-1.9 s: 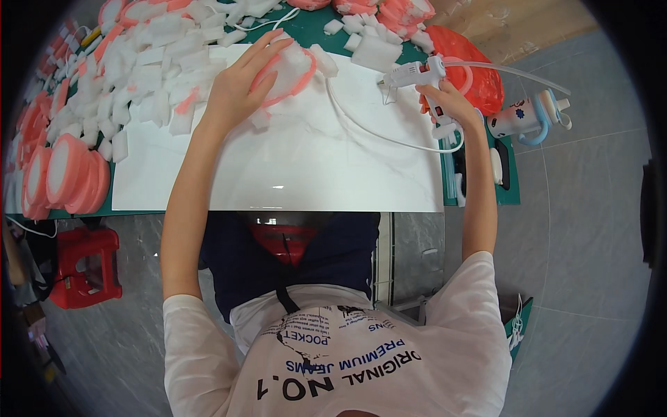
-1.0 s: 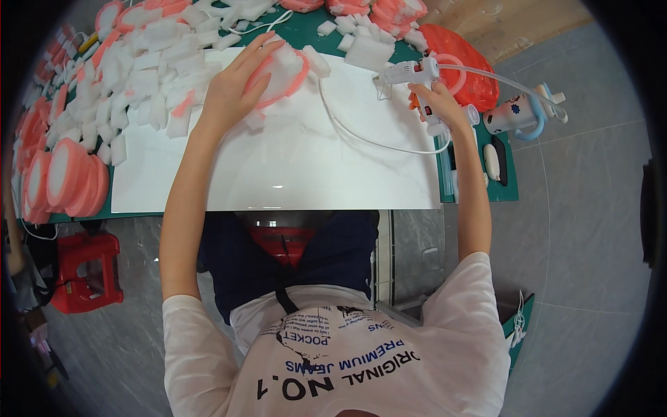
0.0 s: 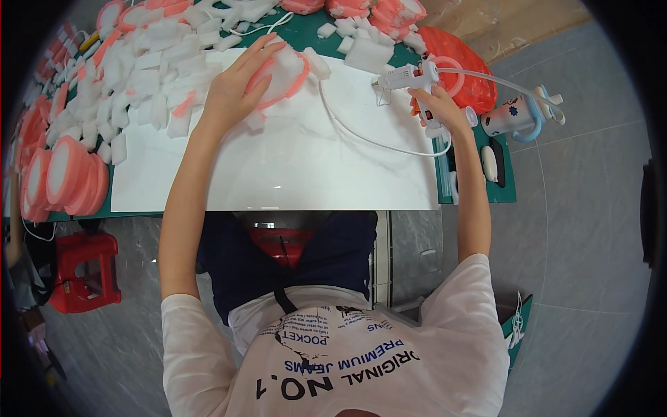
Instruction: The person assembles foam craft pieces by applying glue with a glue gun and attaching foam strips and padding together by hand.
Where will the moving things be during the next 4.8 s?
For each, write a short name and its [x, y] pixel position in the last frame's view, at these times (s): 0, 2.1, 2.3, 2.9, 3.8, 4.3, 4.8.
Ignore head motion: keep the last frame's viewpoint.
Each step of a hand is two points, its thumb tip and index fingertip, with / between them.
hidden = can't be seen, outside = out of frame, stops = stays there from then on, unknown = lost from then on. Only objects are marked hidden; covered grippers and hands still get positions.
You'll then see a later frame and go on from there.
white hot glue gun: [418, 78] [424, 79] [423, 78] [425, 79] [428, 81] [427, 78] [430, 85]
right hand: [409, 91]/[411, 100] [415, 90]/[414, 100] [413, 88]/[413, 98] [415, 92]/[414, 101] [421, 91]/[418, 101] [418, 87]/[417, 98] [423, 95]/[417, 103]

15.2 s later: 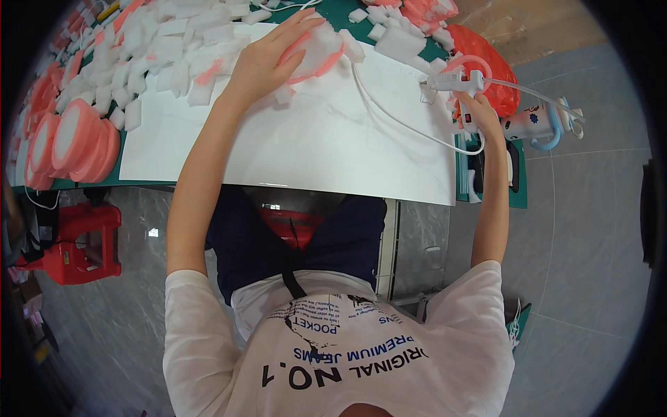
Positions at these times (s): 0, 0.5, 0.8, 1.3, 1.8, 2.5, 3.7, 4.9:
white hot glue gun: [463, 84] [464, 84] [463, 83] [466, 85] [482, 96] [527, 74] [471, 114] [463, 115]
right hand: [456, 92]/[455, 104] [455, 91]/[454, 103] [455, 89]/[454, 100] [457, 91]/[455, 99] [476, 102]/[469, 102] [518, 71]/[511, 71] [455, 118]/[460, 120] [331, 43]/[329, 14]

